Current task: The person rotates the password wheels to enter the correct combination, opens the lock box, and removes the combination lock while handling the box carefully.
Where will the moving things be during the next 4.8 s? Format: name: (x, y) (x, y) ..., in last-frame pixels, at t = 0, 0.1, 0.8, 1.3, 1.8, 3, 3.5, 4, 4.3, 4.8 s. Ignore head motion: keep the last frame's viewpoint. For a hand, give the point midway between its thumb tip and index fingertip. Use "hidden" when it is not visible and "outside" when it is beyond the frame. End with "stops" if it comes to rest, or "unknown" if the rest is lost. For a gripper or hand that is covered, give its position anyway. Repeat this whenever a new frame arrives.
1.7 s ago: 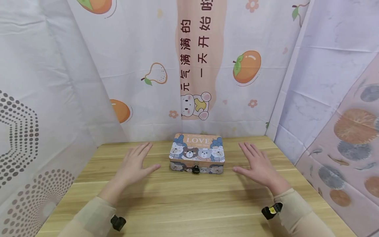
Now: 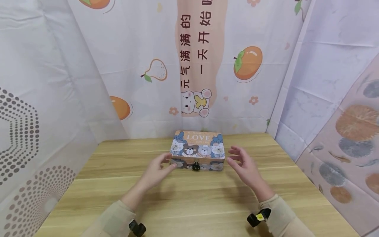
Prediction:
left hand: (173, 161) (174, 162) (177, 165) (181, 168) (184, 170) (189, 173) (191, 172) stops
right hand: (228, 154) (227, 154) (220, 160) (215, 165) (211, 171) (202, 175) (201, 175) stops

